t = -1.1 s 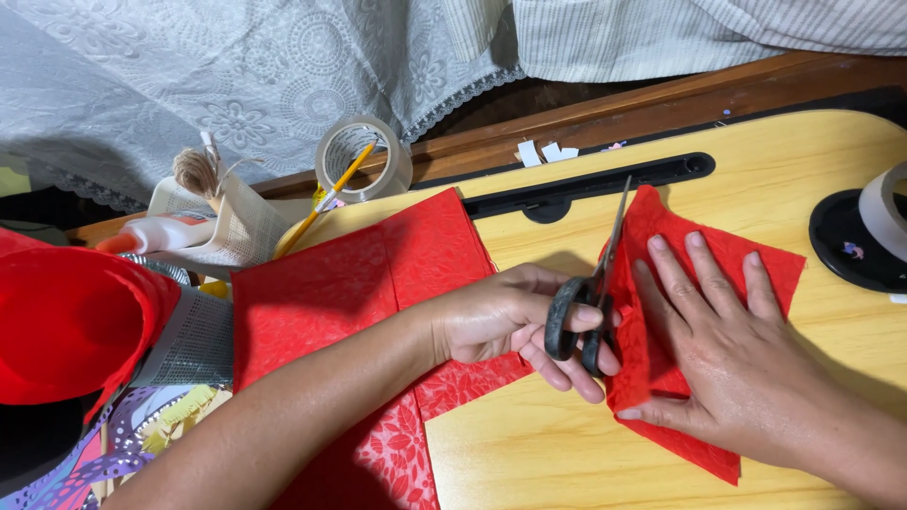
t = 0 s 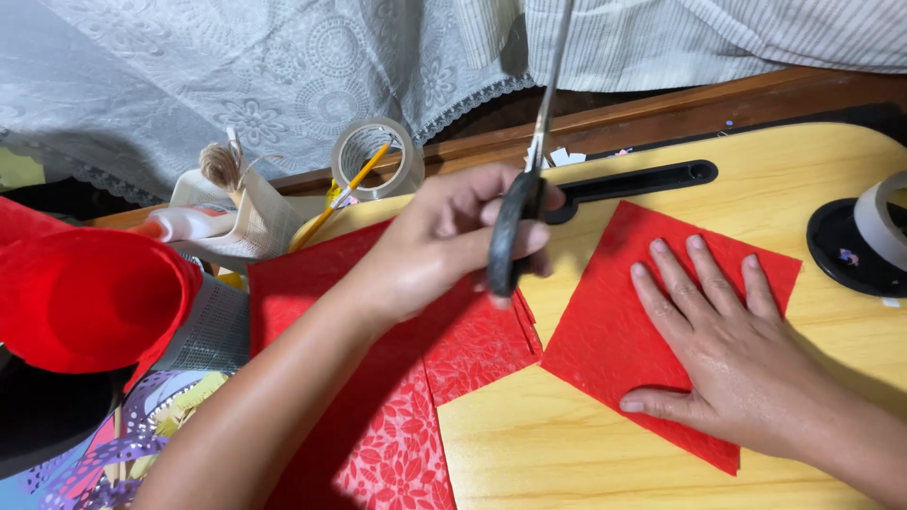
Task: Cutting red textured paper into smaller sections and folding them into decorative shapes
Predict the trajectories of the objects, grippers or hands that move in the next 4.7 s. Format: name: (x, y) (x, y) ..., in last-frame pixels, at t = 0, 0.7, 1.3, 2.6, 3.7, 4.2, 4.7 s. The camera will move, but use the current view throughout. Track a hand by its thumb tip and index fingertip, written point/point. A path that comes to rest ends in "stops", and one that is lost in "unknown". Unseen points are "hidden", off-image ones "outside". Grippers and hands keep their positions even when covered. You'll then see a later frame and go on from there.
black-handled scissors: (533, 177) (381, 328) (343, 357) stops
red textured paper square: (673, 326) (671, 334) (656, 354) (702, 233) (738, 301) (753, 296) (785, 273)
left hand: (545, 240)/(561, 213) (363, 368)/(336, 360) (503, 357)/(489, 287) (589, 204)/(579, 188) (657, 268)/(677, 251) (664, 281)/(704, 246) (646, 227)/(627, 211)
right hand: (623, 406)/(635, 270) (697, 299)/(720, 225) (683, 324)/(672, 302) (800, 235)/(768, 191) (853, 205)/(787, 211) (840, 207)/(823, 212) outside

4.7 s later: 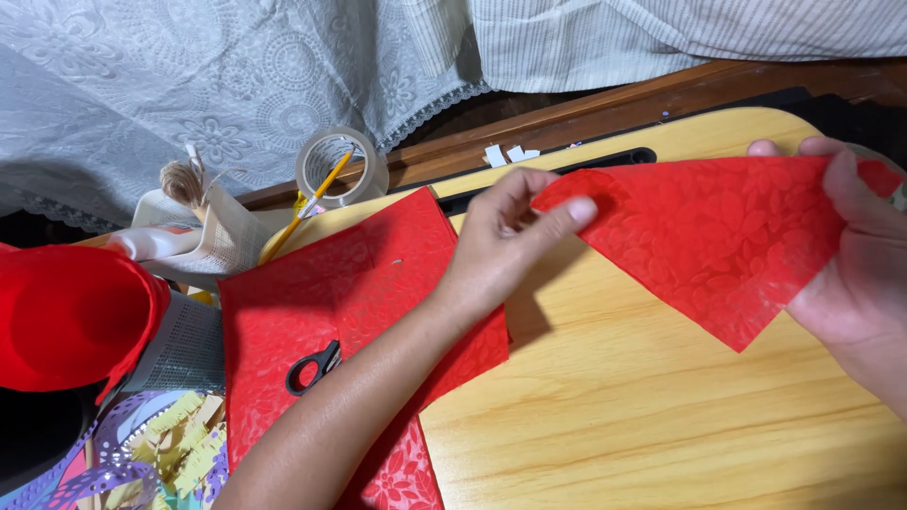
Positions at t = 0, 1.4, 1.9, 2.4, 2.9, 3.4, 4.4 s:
red textured paper square: (716, 241) (671, 162) (687, 251) (647, 304) (661, 250) (685, 266) (679, 243)
left hand: (587, 207)/(572, 196) (585, 220)/(565, 233) (573, 196)/(570, 180) (599, 244)/(603, 228) (561, 198)/(585, 166) (606, 250)/(618, 236) (596, 218)/(598, 219)
right hand: (838, 155)/(813, 157) (815, 171)/(755, 115) outside/(763, 141) (738, 218)/(746, 242) (788, 175)/(735, 155) (784, 173)/(737, 176) (756, 185)/(738, 173)

